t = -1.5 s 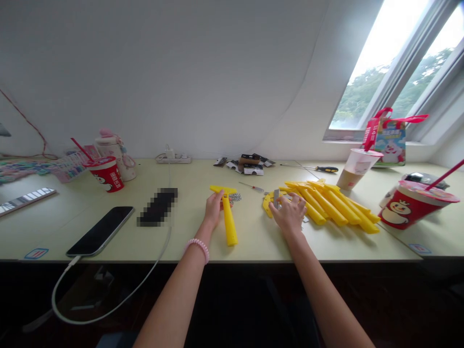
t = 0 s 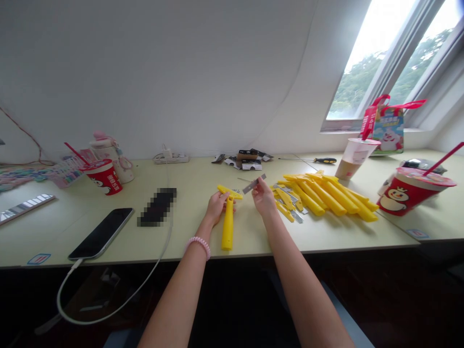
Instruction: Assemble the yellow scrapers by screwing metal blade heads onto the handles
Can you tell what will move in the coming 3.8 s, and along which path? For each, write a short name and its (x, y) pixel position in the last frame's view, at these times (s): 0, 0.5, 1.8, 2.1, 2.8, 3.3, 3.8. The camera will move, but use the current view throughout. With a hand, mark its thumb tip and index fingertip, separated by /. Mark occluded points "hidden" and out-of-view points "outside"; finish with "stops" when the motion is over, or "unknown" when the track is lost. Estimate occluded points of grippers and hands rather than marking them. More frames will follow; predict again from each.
metal scraper blade: (254, 184) (246, 185) (244, 177) (244, 181) (258, 180) (244, 186) (235, 193)
right hand: (258, 177)/(258, 182) (252, 182)/(256, 186) (246, 186)/(243, 185) (245, 187)/(242, 189) (260, 182)/(256, 178) (245, 185)/(242, 190) (237, 192)/(237, 196)

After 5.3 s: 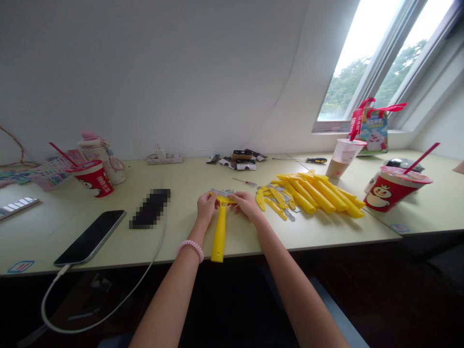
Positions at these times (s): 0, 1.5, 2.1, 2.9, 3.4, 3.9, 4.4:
yellow scraper handle: (220, 227) (223, 226) (212, 228) (211, 227) (213, 227) (214, 229) (215, 230)
yellow blade clamp plate: (260, 198) (260, 198) (260, 198) (257, 196) (256, 194) (239, 185) (225, 198)
right hand: (229, 195)/(228, 199) (233, 196)/(235, 196) (230, 199)/(232, 199) (247, 192)/(246, 189) (256, 199)/(258, 192) (239, 190)/(237, 190) (229, 201)/(227, 201)

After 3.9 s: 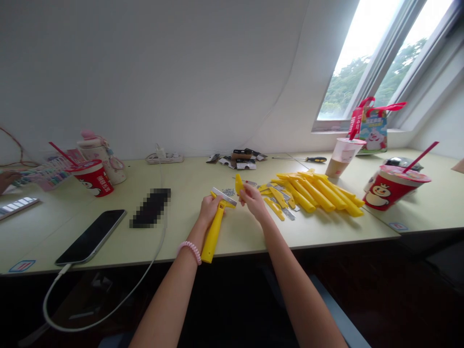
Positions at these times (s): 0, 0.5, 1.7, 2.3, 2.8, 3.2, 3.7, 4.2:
yellow blade clamp plate: (239, 185) (225, 197) (222, 197) (222, 198) (223, 196) (225, 197) (231, 204) (231, 203)
right hand: (239, 189)/(237, 189) (229, 200)/(227, 201) (227, 202)/(226, 203) (228, 201)/(225, 192) (230, 199)/(227, 192) (228, 195)/(222, 190) (225, 195)/(218, 194) (224, 193)/(218, 189)

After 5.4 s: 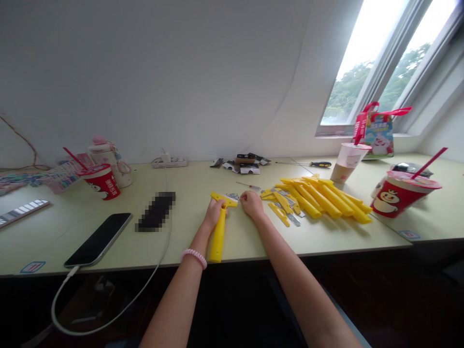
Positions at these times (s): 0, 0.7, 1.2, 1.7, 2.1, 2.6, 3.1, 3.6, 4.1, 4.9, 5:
yellow scraper handle: (219, 229) (219, 229) (218, 229) (219, 227) (219, 229) (219, 231) (219, 230) (219, 232) (224, 231) (232, 208) (231, 209)
right hand: (242, 198)/(240, 199) (228, 200)/(227, 198) (244, 197)/(241, 196) (238, 199)/(235, 200) (240, 200)/(237, 199) (240, 198)/(238, 199) (231, 205)/(232, 203) (234, 206)/(233, 202) (235, 203)/(238, 200) stops

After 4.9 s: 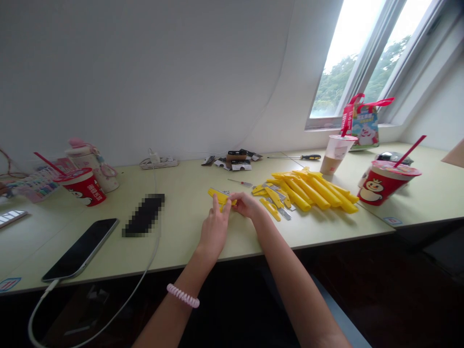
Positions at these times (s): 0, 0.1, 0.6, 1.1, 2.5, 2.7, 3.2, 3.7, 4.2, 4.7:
yellow scraper handle: (222, 207) (222, 207) (221, 208) (219, 207) (209, 205) (208, 206) (209, 210) (209, 212) (208, 212) (205, 209)
metal scraper blade: hidden hidden hidden (217, 193) hidden hidden hidden hidden hidden (217, 184)
yellow blade clamp plate: (220, 196) (220, 197) (219, 197) (218, 197) (215, 180) (217, 182) (221, 187) (223, 187) (221, 187) (215, 187)
left hand: (219, 217)/(229, 200) (219, 217)/(229, 201) (219, 217)/(227, 203) (217, 218)/(224, 201) (216, 191)/(209, 177) (215, 194)/(211, 179) (218, 199)/(217, 186) (220, 201)/(221, 187) (218, 200)/(219, 186) (213, 198)/(211, 184)
right hand: (229, 199)/(231, 196) (229, 200)/(231, 196) (227, 202)/(231, 197) (226, 196)/(227, 196) (230, 197)/(228, 195) (229, 196)/(229, 197) (232, 191)/(232, 192) (232, 192)/(232, 193) (231, 188)/(230, 189) (244, 186)/(241, 189)

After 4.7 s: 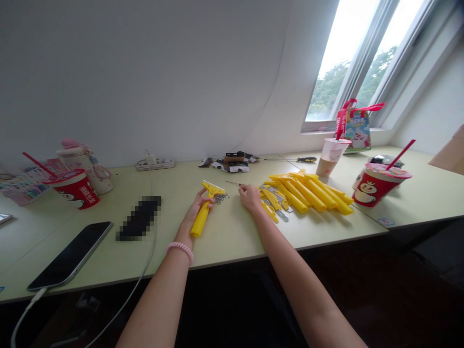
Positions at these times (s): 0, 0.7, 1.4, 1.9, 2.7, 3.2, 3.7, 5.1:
yellow blade clamp plate: (213, 189) (216, 189) (220, 190) (222, 191) (219, 190) stops
left hand: (211, 200)/(208, 185) (213, 201)/(210, 186) (216, 203)/(214, 187) (219, 206)/(219, 189) (215, 201)/(211, 187) stops
right hand: (242, 188)/(239, 191) (244, 199)/(240, 201) (233, 193)/(232, 194) (231, 195)/(231, 196) (245, 189)/(244, 187) (249, 181)/(248, 182) (249, 185)/(244, 186) (250, 185)/(246, 186)

